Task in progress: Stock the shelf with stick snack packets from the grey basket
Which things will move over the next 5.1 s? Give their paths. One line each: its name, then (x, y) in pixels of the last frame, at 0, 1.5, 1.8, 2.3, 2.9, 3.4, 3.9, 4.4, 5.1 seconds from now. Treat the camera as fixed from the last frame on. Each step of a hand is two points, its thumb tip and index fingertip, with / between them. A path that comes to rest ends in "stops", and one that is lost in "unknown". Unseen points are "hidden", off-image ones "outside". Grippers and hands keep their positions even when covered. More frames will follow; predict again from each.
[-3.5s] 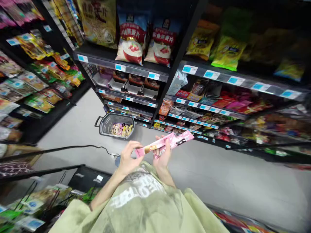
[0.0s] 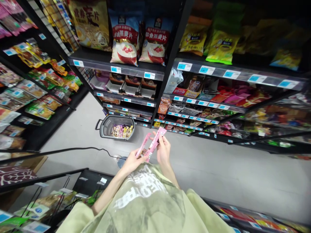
pink stick snack packet: (143, 145) (129, 141) (125, 138) (123, 138) (126, 138) (125, 139) (121, 140) (143, 147) (129, 136)
pink stick snack packet: (155, 142) (152, 140) (153, 142) (150, 143) (151, 143) (151, 143) (149, 141) (153, 138) (133, 133)
left hand: (150, 156)/(148, 154) (139, 147)/(134, 145) (137, 145)/(134, 145) (137, 144)/(132, 144) (136, 144)/(136, 142) (136, 144)/(135, 141) (133, 144)/(131, 141) (141, 152)/(142, 144) (127, 145)/(127, 138)
right hand: (160, 135)/(156, 133) (141, 148)/(143, 145) (140, 149)/(144, 144) (136, 152)/(139, 147) (137, 150)/(142, 145) (137, 149)/(141, 146) (139, 147)/(139, 145) (140, 144)/(141, 145) (122, 137)/(122, 138)

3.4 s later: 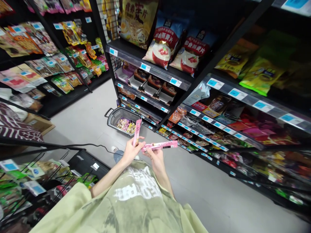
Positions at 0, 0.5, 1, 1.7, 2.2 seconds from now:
pink stick snack packet: (137, 133) (133, 132) (151, 147) (139, 131) (126, 121)
pink stick snack packet: (161, 146) (160, 143) (163, 141) (144, 130) (131, 119)
left hand: (146, 142)/(144, 139) (144, 140)/(141, 137) (148, 151)/(151, 143) (134, 139)/(135, 133) (119, 120)/(125, 121)
right hand: (147, 147)/(149, 144) (149, 145)/(148, 144) (149, 142)/(149, 144) (133, 130)/(132, 131) (118, 118)/(119, 122)

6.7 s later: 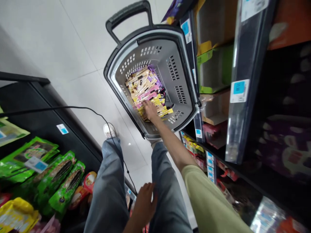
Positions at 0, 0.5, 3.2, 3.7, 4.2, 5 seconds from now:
right hand: (147, 110)/(142, 104) (144, 98)/(142, 98) unknown

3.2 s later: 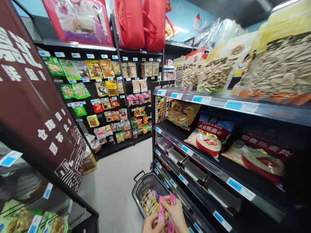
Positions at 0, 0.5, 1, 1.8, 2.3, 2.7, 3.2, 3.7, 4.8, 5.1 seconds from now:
bunch of pink stick snack packets: (166, 212) (165, 208) (173, 202) (164, 201) (168, 215) (170, 219) (174, 218) (169, 212) (161, 227) (163, 226)
left hand: (168, 218)/(168, 218) (165, 204)/(167, 207) (175, 209)/(170, 205) (168, 200)/(163, 200) (175, 220)/(171, 215) outside/(175, 232) outside/(175, 229) (171, 220)/(167, 219) (156, 212)/(163, 229) (159, 220)/(162, 221)
right hand: (161, 199)/(161, 201) (164, 190)/(165, 193) (191, 182)/(177, 187) (166, 220)/(167, 217) (170, 209)/(171, 207) (175, 202)/(175, 203) (179, 197)/(181, 207) (174, 204)/(175, 209) (161, 221)/(160, 221) (157, 228)/(161, 220)

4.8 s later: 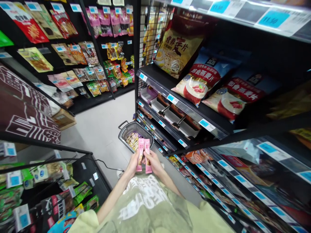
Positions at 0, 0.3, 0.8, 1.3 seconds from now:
bunch of pink stick snack packets: (144, 155) (145, 155) (149, 152) (150, 151)
left hand: (140, 148)/(145, 156) (142, 152)/(144, 152) (146, 158)/(144, 155) (147, 156)/(146, 154)
right hand: (143, 153)/(143, 152) (141, 157)/(143, 152) (148, 148)/(148, 150) (152, 146)/(149, 148)

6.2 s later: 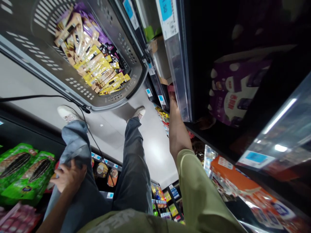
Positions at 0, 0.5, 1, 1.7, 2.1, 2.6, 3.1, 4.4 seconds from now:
left hand: (84, 163)/(73, 163) (82, 164)/(70, 163) (78, 164)/(69, 162) (63, 163)/(56, 162) (48, 162)/(42, 161) (45, 161)/(39, 160) (40, 160)/(36, 156) unknown

